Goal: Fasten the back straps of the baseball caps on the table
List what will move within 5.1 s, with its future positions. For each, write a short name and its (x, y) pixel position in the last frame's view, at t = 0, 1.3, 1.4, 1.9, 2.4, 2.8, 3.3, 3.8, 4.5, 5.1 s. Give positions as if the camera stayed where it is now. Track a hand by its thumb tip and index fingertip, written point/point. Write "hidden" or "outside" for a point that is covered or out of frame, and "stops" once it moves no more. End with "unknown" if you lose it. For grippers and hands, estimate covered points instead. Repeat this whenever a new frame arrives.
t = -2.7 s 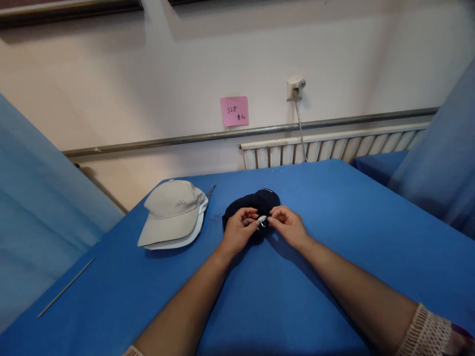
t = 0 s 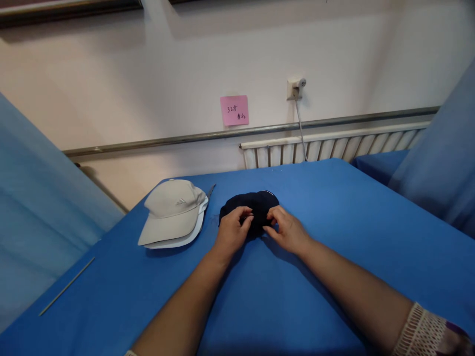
left hand: (250, 217)/(253, 211) (260, 226)/(259, 224) (258, 226)/(258, 224) (254, 228)/(257, 226) (256, 230)/(258, 223) (266, 231)/(265, 221) (261, 227)/(264, 217) (261, 230)/(263, 224) (259, 229)/(263, 223) (256, 229)/(260, 222)
right hand: (269, 226)/(268, 220) (273, 227)/(267, 218) (269, 231)/(263, 216) (269, 229)/(269, 226) (280, 216)/(276, 205) (274, 222)/(268, 214) (272, 227)/(266, 219) (271, 229)/(268, 226) (271, 226)/(264, 223) (276, 235)/(270, 232)

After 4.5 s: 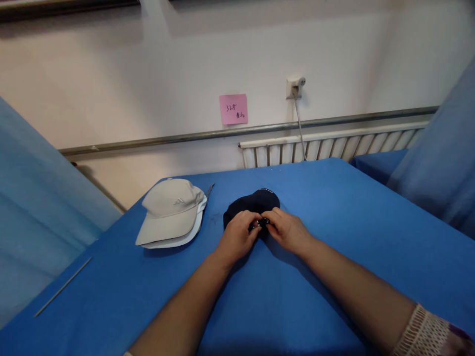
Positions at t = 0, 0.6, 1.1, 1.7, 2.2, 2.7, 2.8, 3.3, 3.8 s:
navy baseball cap: (252, 208) (257, 213) (257, 219) (257, 221) (258, 221) (259, 221) (258, 222) (258, 217) (259, 221)
left hand: (259, 228)/(262, 222) (255, 229)/(260, 222) (249, 226)/(251, 218) (249, 223)/(249, 221) (248, 219)/(249, 214) (249, 216)/(247, 213) (249, 217)/(247, 214) (241, 210)/(239, 209) (245, 211)/(244, 209)
right hand: (271, 225)/(263, 222) (275, 234)/(270, 231) (264, 241)/(272, 246) (263, 237)/(267, 241) (272, 220)/(270, 220) (262, 235)/(262, 224) (264, 239)/(263, 231) (274, 222)/(277, 222) (269, 220)/(271, 224)

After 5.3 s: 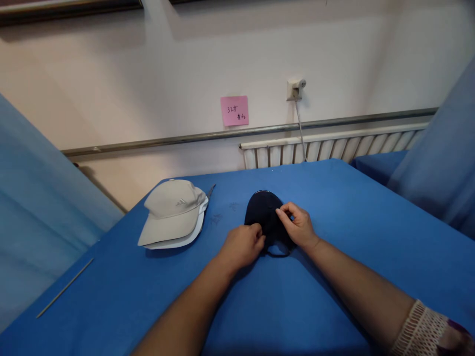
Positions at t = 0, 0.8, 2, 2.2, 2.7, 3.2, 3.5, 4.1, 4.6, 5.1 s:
navy baseball cap: (266, 220) (267, 223) (262, 220) (261, 219) (260, 219) (261, 219) (259, 219) (252, 220) (252, 225) (250, 227)
left hand: (263, 238)/(261, 242) (254, 225)/(255, 222) (248, 221)/(258, 212) (250, 222)/(259, 215) (250, 222)/(258, 216) (251, 223)/(259, 217) (245, 217)/(252, 212) (232, 210)/(240, 204) (225, 210)/(233, 203) (228, 210)/(237, 203)
right hand: (279, 212)/(280, 217) (281, 212)/(281, 217) (270, 226)/(267, 214) (271, 228)/(267, 224) (265, 227)/(265, 221) unknown

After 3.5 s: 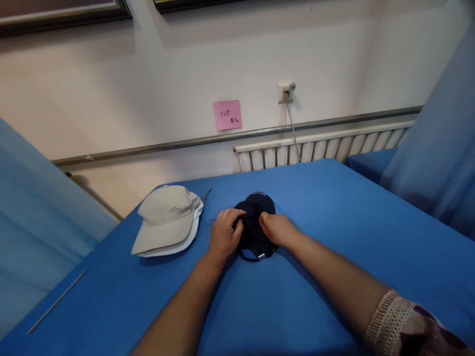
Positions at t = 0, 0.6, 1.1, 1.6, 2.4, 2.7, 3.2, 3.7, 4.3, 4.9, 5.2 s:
navy baseball cap: (255, 222) (248, 224) (247, 229) (246, 231) (258, 228) (261, 230) (262, 234) stops
left hand: (240, 221)/(247, 215) (227, 215)/(234, 208) (219, 215)/(228, 207) (223, 214)/(232, 207) (244, 225)/(245, 218) (248, 226)/(250, 216) (246, 224)/(248, 220) (234, 228)/(240, 216) (227, 229)/(231, 221) (243, 238)/(236, 233) (238, 248)/(241, 239)
right hand: (263, 223)/(261, 223) (264, 222)/(264, 223) (268, 228)/(270, 231) (256, 225)/(258, 227) (268, 221)/(267, 213) (258, 221)/(256, 218) (262, 217)/(257, 218) (265, 221)/(260, 220) stops

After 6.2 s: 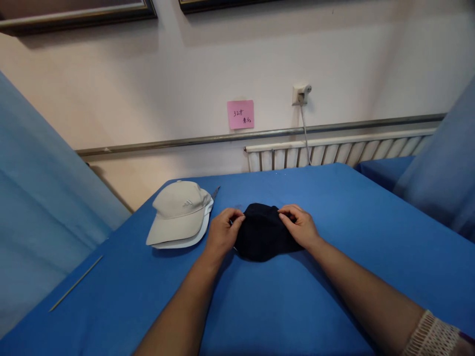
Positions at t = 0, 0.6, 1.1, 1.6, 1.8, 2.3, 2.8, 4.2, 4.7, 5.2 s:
navy baseball cap: (266, 232) (267, 242) (266, 249) (266, 249) (267, 250) (274, 248) (274, 249) (265, 246) stops
left hand: (244, 218)/(245, 219) (243, 217)/(248, 210) (243, 215)/(245, 209) (241, 220)/(250, 212) (239, 217)/(248, 210) (244, 227)/(242, 219) (241, 234)/(245, 231) (237, 214)/(239, 217) (238, 213)/(239, 216) (239, 212)/(240, 211)
right hand: (282, 215)/(278, 214) (289, 219)/(300, 231) (265, 224)/(267, 220) (267, 226)/(270, 228) (270, 220)/(273, 225) (285, 214)/(286, 220) (285, 215)/(286, 221) (280, 215)/(277, 207) (281, 209)/(278, 211) (285, 210)/(283, 211)

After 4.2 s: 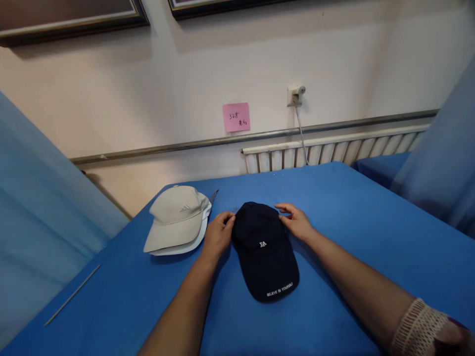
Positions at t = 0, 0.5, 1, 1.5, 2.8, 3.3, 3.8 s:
navy baseball cap: (264, 249) (265, 248) (267, 248) (265, 246) (257, 256) (267, 225) (321, 173)
left hand: (235, 218)/(237, 220) (236, 217)/(237, 219) (237, 216)/(237, 215) (246, 222)/(247, 225) (231, 215)/(232, 218) (234, 217)/(234, 221) (240, 224)/(241, 227)
right hand: (279, 217)/(275, 208) (279, 211)/(277, 213) (283, 211)/(282, 212) (282, 212)/(281, 212) (282, 295)/(280, 293) (294, 246)/(301, 246) (338, 194)/(345, 194)

